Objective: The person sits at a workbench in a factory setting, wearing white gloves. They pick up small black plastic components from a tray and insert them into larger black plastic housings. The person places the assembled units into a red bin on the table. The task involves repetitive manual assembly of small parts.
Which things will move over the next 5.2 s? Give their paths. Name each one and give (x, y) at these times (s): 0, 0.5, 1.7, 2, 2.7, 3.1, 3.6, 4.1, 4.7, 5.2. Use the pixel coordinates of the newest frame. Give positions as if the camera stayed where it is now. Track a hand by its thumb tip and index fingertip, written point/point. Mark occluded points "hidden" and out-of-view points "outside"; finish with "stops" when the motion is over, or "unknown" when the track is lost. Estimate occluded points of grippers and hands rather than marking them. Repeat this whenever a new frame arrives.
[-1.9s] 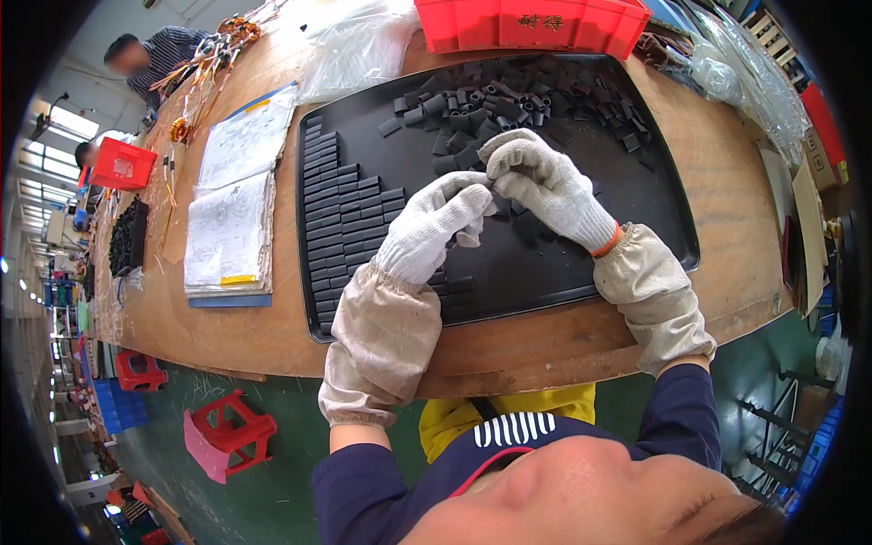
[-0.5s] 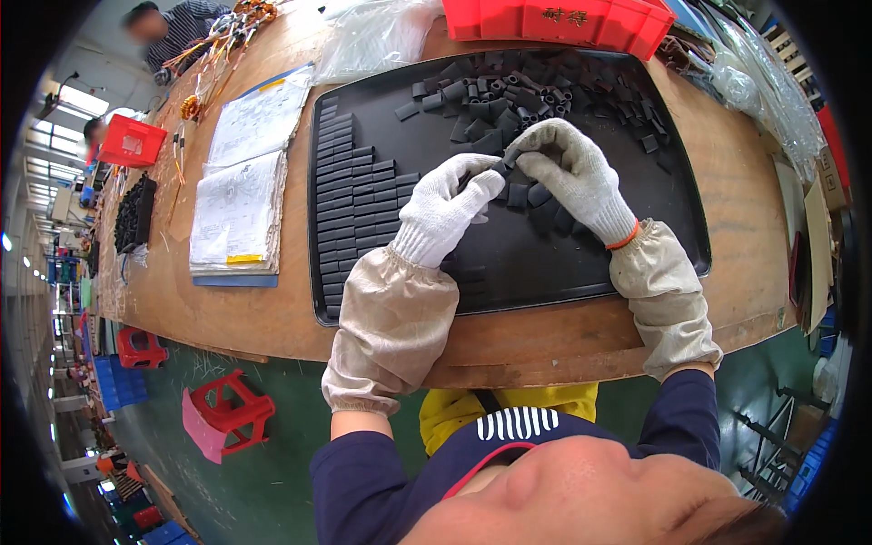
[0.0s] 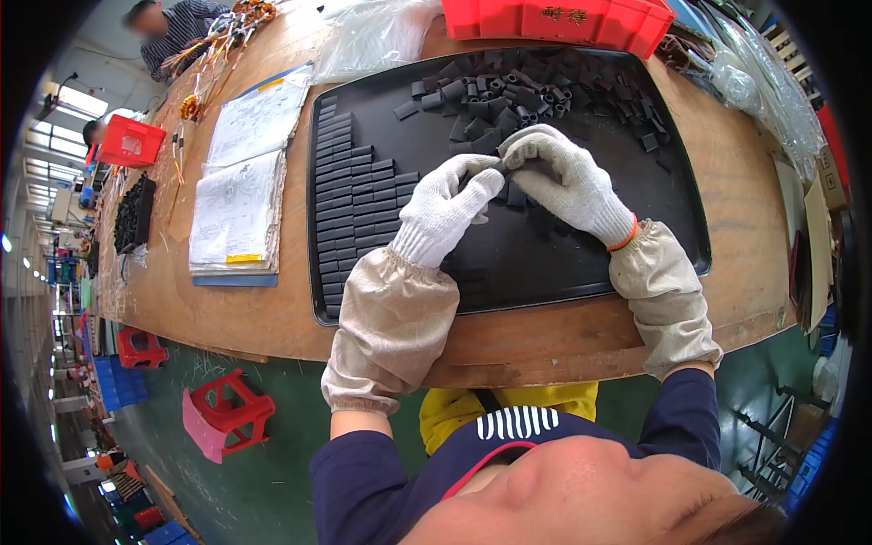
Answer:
black rubber sleeve: (500, 166) (496, 186) (469, 274) stops
black rubber sleeve: hidden hidden hidden (506, 159) (502, 173) (478, 227) (470, 261) stops
left hand: (496, 173)/(498, 168) (451, 141)/(473, 142) (438, 138)/(461, 132) (491, 163)/(503, 162) (499, 179)/(511, 167) (412, 126)/(442, 122) (440, 135)/(467, 130) (421, 133)/(459, 128) (400, 128)/(446, 125) (380, 125)/(429, 119)
right hand: (520, 177)/(512, 161) (510, 195)/(501, 180) (489, 229)/(481, 213) (518, 166)/(510, 139) (514, 180)/(497, 152) (493, 240)/(483, 220) (491, 262)/(483, 250) (496, 263)/(484, 245) (498, 240)/(489, 227) (496, 241)/(489, 228)

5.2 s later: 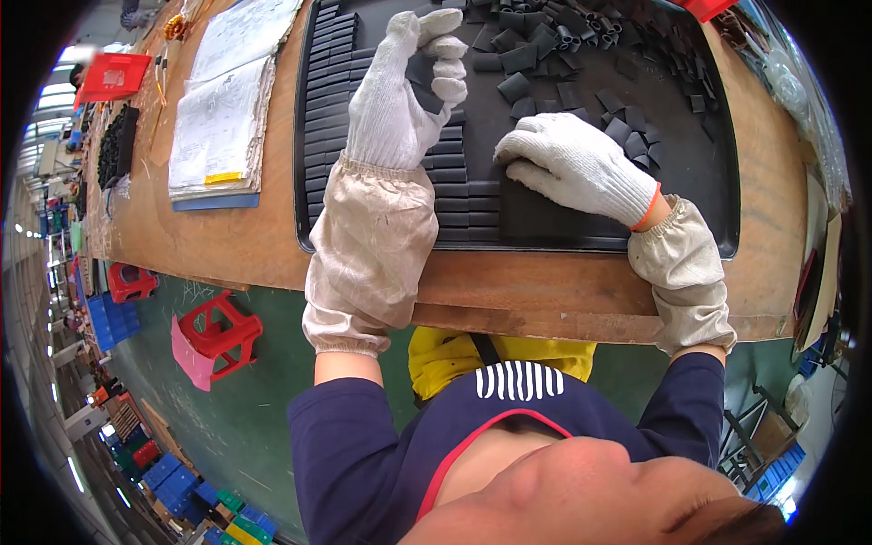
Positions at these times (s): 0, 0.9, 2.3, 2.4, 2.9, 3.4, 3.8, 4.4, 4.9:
small black cylindrical insert: hidden hidden hidden hidden (620, 34) (593, 38) (553, 82) hidden hidden
left hand: (390, 20)/(453, 20) (363, 15)/(423, 10) (529, 82)/(540, 85) (533, 96)/(543, 95) (521, 85)/(531, 86) (530, 94)/(524, 79) (532, 106)/(528, 91) (515, 151)/(512, 135) (541, 150)/(520, 122)
right hand: (516, 170)/(510, 154) (518, 168)/(512, 155) (558, 98)/(547, 80) (559, 103)/(546, 83) (628, 45)/(630, 30) (604, 47)/(608, 38) (565, 90)/(566, 74) (576, 86)/(565, 76) (574, 83)/(559, 62)

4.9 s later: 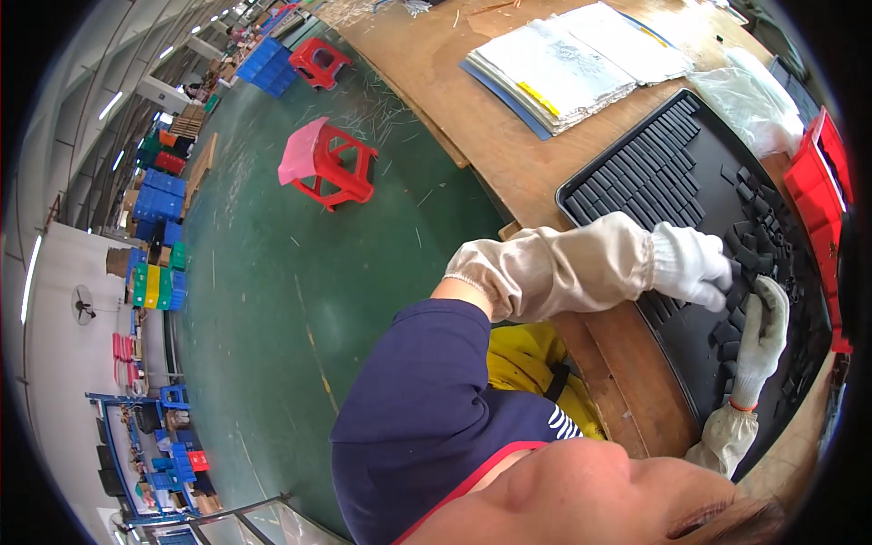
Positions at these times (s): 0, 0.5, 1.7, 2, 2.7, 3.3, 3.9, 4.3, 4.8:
black rubber sleeve: hidden hidden (755, 279) (758, 287) (754, 273) (747, 275) (685, 285) hidden hidden
small black cylindrical insert: hidden hidden hidden (790, 290) (786, 276) (759, 278) hidden hidden hidden
left hand: (718, 311)/(718, 287) (772, 252)/(759, 297) (752, 271)/(748, 275) (756, 285)/(753, 284) (751, 275)/(751, 267) (743, 280)/(743, 269) (687, 284)/(690, 277) (684, 263)/(685, 287) (736, 219)/(748, 249)
right hand: (756, 300)/(761, 281) (740, 301)/(750, 286) (801, 309)/(810, 303) (788, 300)/(797, 288) (781, 288)/(791, 276) (756, 291)/(768, 267) (758, 289)/(774, 260) (763, 284)/(773, 265) (753, 287)/(775, 265)

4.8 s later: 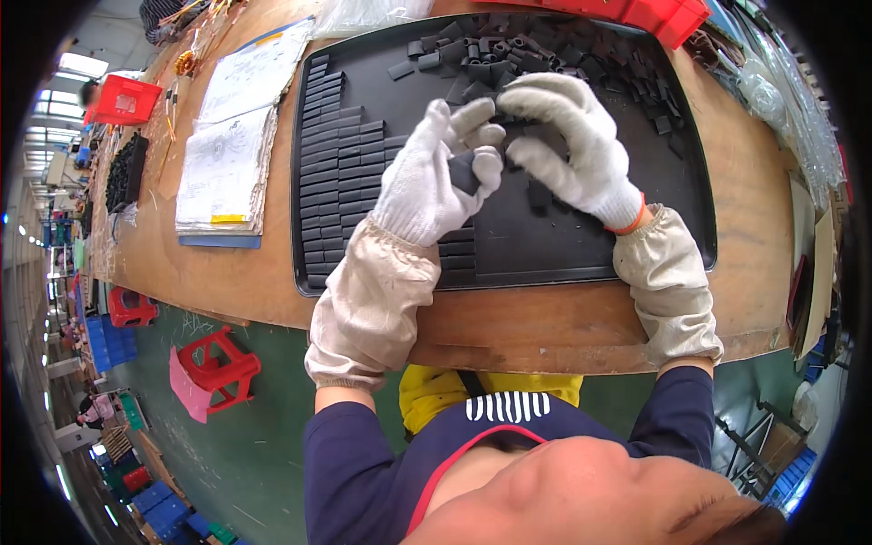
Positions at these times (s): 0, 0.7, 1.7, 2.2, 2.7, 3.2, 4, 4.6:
black rubber sleeve: (463, 172) (505, 142) (512, 139) (504, 129) (502, 132) (505, 134) hidden hidden
small black cylindrical insert: hidden hidden hidden (562, 84) (515, 122) hidden hidden hidden
left hand: (437, 108)/(481, 110) (497, 140)/(510, 130) (495, 140)/(507, 131) (491, 133)/(499, 123) (494, 137)/(494, 127) (498, 138)/(500, 128) (466, 161)/(470, 131) (472, 144)/(489, 111)
right hand: (511, 147)/(508, 100) (517, 148)/(506, 131) (563, 87)/(559, 68) (576, 95)/(569, 78) (526, 130)/(512, 109) (520, 147)/(519, 128) (557, 90)/(555, 79) (592, 96)/(590, 73)

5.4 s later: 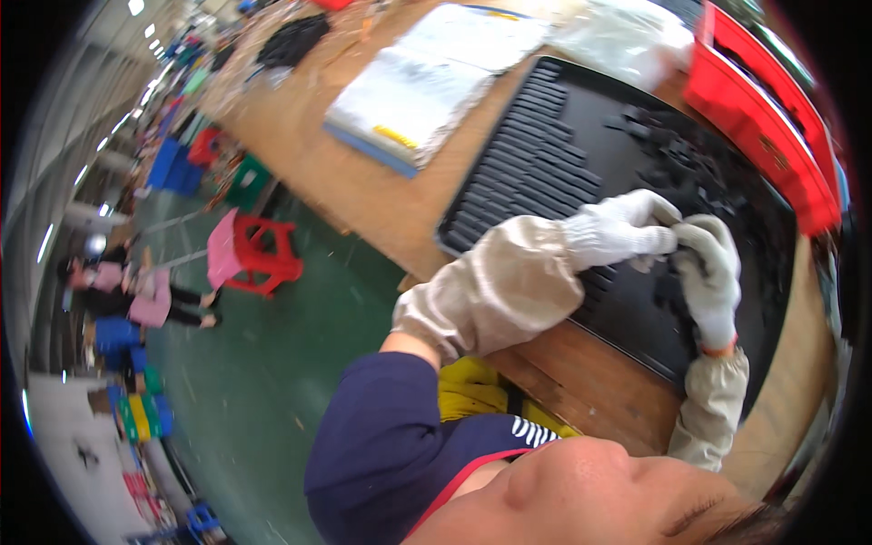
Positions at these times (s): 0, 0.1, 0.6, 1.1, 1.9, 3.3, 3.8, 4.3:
black rubber sleeve: hidden hidden hidden hidden hidden (652, 185) (668, 185) (665, 200)
left hand: (676, 240)/(673, 222) (676, 250)/(671, 236) (672, 244)/(671, 226) (672, 247)/(676, 241) (609, 230)/(626, 227) (646, 198)/(651, 173) (679, 207)/(672, 199) (674, 212)/(678, 205)
right hand: (685, 259)/(678, 233) (695, 256)/(689, 230) (697, 248)/(703, 230) (690, 248)/(701, 234) (722, 220)/(721, 211) (701, 219)/(711, 204) (698, 210)/(708, 183) (705, 220)/(710, 198)

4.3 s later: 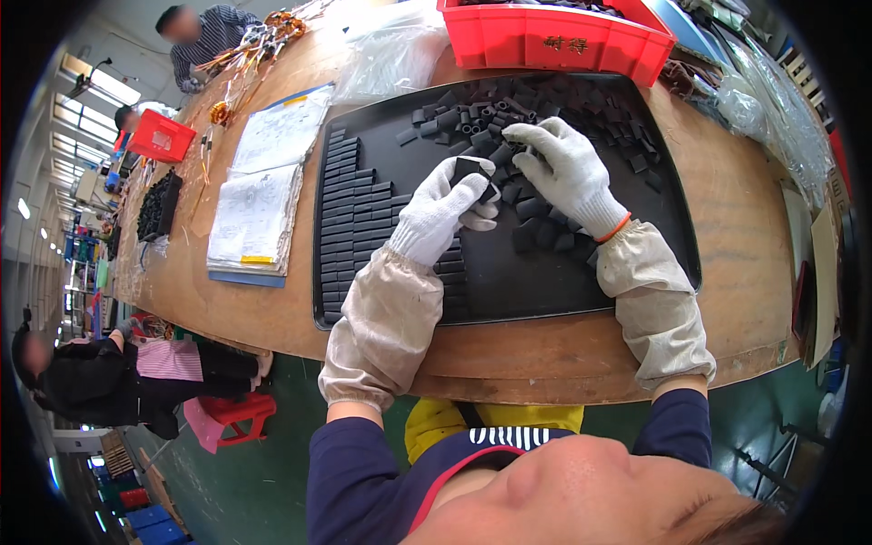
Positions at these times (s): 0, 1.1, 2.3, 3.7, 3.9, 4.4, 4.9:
black rubber sleeve: (467, 172) (490, 176) (488, 179) (499, 187) (493, 182) (481, 173) (502, 188)
small black cylindrical insert: (515, 147) (501, 176) (501, 173) hidden hidden hidden hidden
left hand: (479, 176)/(486, 166) (462, 169)/(488, 171) (480, 186)/(488, 177) (497, 195)/(496, 181) (489, 190)/(493, 180) (461, 178)/(480, 170) (493, 201)/(495, 187)
right hand: (520, 157)/(509, 137) (510, 183)/(505, 173) (516, 171)/(500, 162) (508, 187)/(497, 174) (506, 189)/(494, 177) (524, 165)/(518, 148) (513, 175)/(507, 163)

